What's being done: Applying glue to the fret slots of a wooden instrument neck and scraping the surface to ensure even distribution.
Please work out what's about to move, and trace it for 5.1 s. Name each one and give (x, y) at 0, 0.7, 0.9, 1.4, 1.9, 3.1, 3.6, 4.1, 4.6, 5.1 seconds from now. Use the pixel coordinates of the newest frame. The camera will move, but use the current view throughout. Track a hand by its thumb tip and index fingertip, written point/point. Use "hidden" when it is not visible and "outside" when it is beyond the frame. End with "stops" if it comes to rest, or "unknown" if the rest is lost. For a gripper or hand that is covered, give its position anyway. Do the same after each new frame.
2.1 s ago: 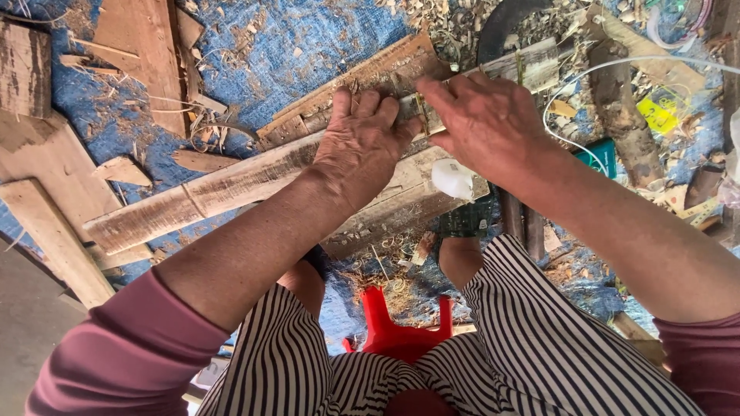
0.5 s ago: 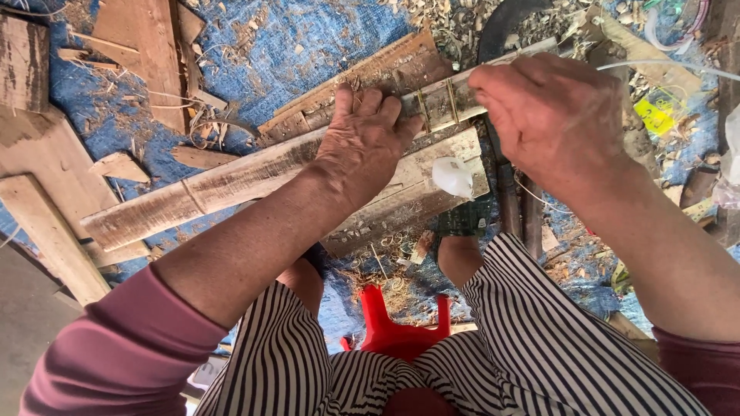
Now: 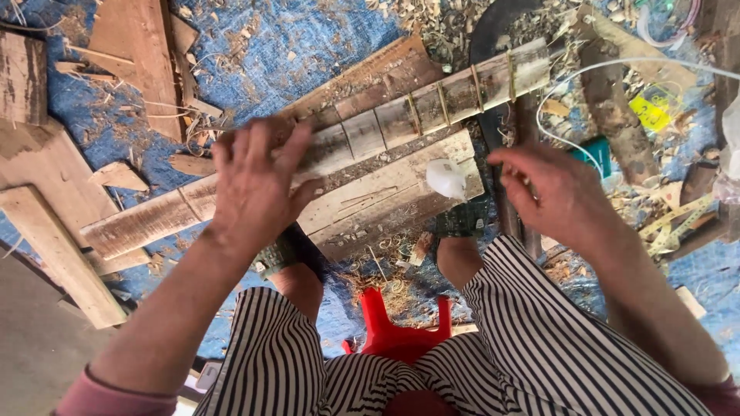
thin bamboo fret stick: (358, 194) (368, 189) (370, 187) (377, 183) (380, 153) hidden hidden (378, 132) (377, 130) (375, 127)
left hand: (317, 183)/(329, 126) (341, 202)/(344, 192) (335, 198)/(338, 194) (362, 207)/(375, 193) (365, 175)/(371, 157) (357, 155)/(373, 131) (345, 156)/(371, 135) (353, 147)/(371, 130) stops
right hand: (503, 178)/(489, 159) (490, 216)/(476, 194) (491, 224)/(471, 198) (470, 172)/(454, 155) (401, 129)/(395, 130) (392, 156)/(375, 97) (404, 145)/(375, 98) (400, 156)/(376, 88) (405, 149)/(377, 92) (445, 102)/(433, 53)

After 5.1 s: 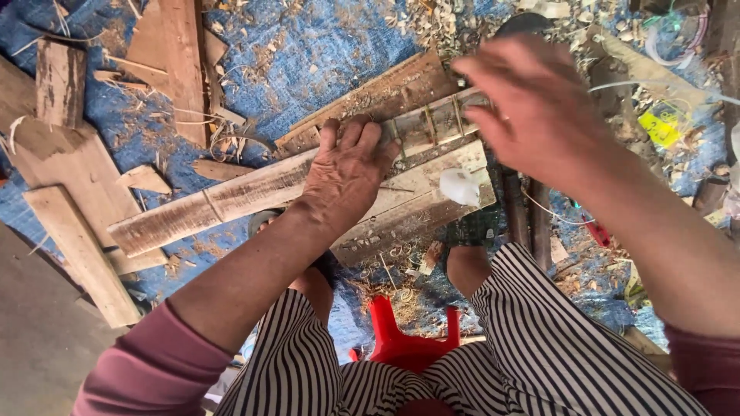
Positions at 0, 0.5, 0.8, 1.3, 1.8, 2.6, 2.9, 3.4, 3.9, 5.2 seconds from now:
long wooden instrument neck: (339, 159) (339, 159) (343, 159) (359, 155) stops
white glue bottle: (459, 187) (459, 187) (462, 188) (487, 172) (472, 164) (478, 161) (488, 155) (503, 153) (502, 153) (463, 142)
thin bamboo fret stick: (397, 138) (413, 136) (413, 136) (413, 136) (413, 136) (413, 136) (413, 136) (413, 136) (428, 132) (419, 132)
left hand: (372, 161)/(393, 141) (363, 166)/(371, 141) (329, 192)/(318, 140) (337, 186)/(334, 140) (313, 197)/(306, 161) (283, 235)/(279, 224) (358, 195)/(366, 165) (420, 162)/(409, 116) (418, 162)/(409, 115) (418, 165)/(407, 107)
right hand: (464, 116)/(454, 70) (492, 204)/(492, 159) (465, 195)/(464, 173) (488, 184)/(494, 154) (475, 173)/(480, 144) (487, 170)/(492, 145) (494, 166)/(502, 138) (493, 165)/(504, 137) (494, 166)/(504, 137) (463, 163)/(470, 122)

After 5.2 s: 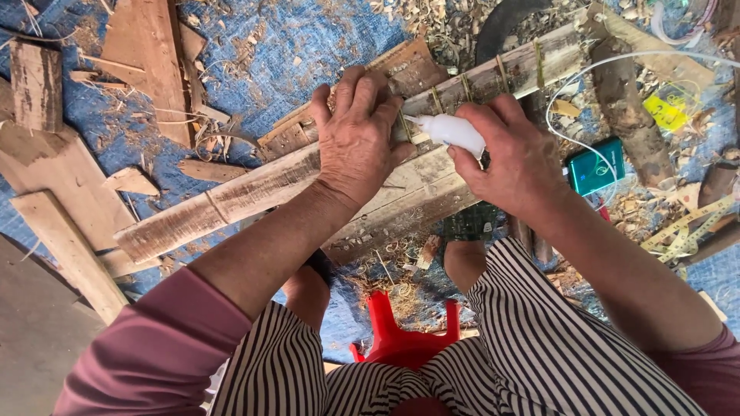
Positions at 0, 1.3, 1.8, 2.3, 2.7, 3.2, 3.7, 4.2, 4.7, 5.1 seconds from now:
white glue bottle: (453, 133) (472, 143) (395, 225) stops
thin bamboo fret stick: (405, 125) (394, 139) (393, 138) (389, 143) (390, 144) (391, 143) (402, 125) (403, 127) stops
left hand: (409, 157)/(394, 97) (400, 160)/(392, 93) (373, 144)/(374, 125) (374, 139)/(369, 128) (375, 141)/(375, 122) (375, 136)/(380, 117) (397, 130)/(397, 97) (419, 154)/(391, 90) (426, 147)/(391, 96) (430, 153)/(397, 88)
right hand: (455, 154)/(461, 111) (471, 166)/(482, 125) (401, 235)/(397, 216) (404, 228)/(404, 203) (400, 167)/(417, 156) (410, 143)/(419, 154) (405, 142)/(417, 138) (438, 129)/(442, 118) (447, 139)/(445, 122) (431, 147)/(436, 123)

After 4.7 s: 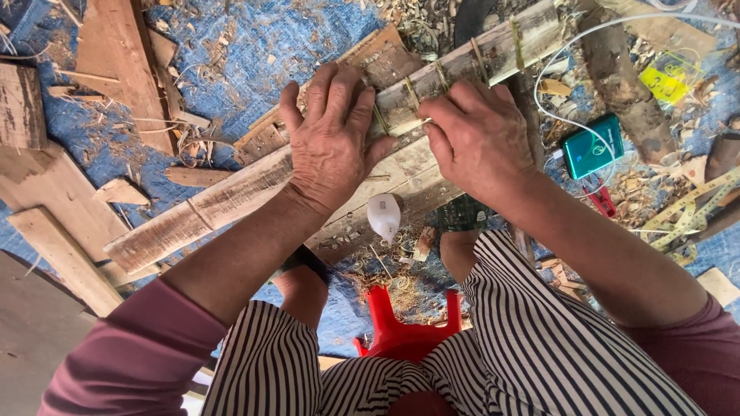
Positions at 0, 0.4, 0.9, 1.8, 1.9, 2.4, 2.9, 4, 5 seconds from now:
left hand: (405, 137)/(365, 87) (410, 144)/(370, 77) (412, 142)/(369, 87) (395, 142)/(366, 84) (395, 144)/(368, 85) (400, 140)/(370, 90) (391, 145)/(372, 90) (390, 137)/(373, 94) (264, 205)/(234, 162)
right hand: (429, 128)/(426, 110) (414, 137)/(417, 111) (415, 140)/(413, 110) (427, 133)/(418, 106) (425, 135)/(416, 107) (416, 139)/(406, 101) (416, 138)/(402, 103) (449, 147)/(391, 116) (442, 135)/(428, 105)

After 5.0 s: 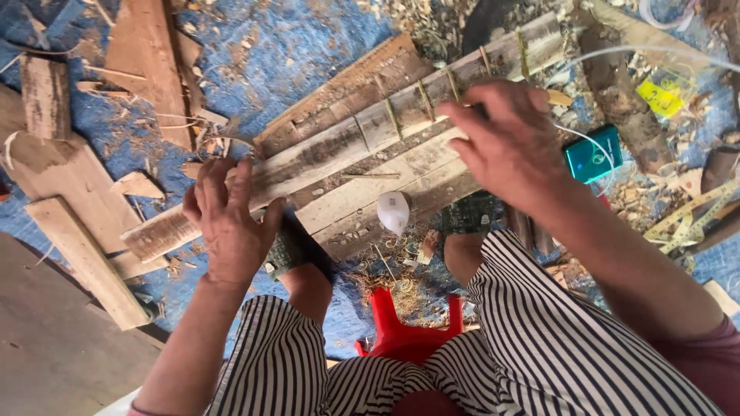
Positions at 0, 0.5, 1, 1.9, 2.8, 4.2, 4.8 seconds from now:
long wooden instrument neck: (349, 140) (360, 141) (365, 135) stops
thin bamboo fret stick: (370, 176) (370, 176) (370, 176) hidden (431, 160) (382, 134) (382, 134)
left hand: (278, 198)/(254, 155) (286, 201)/(273, 155) (304, 203)/(277, 147) (360, 183)/(357, 181) (176, 180)/(190, 174) (226, 189)/(231, 181) (251, 186)/(255, 176)
right hand: (451, 137)/(439, 107) (459, 207)/(447, 193) (417, 242)/(392, 198) (463, 190)/(451, 182) (447, 178)/(435, 164) (401, 159)/(403, 171) (403, 160)/(408, 174)

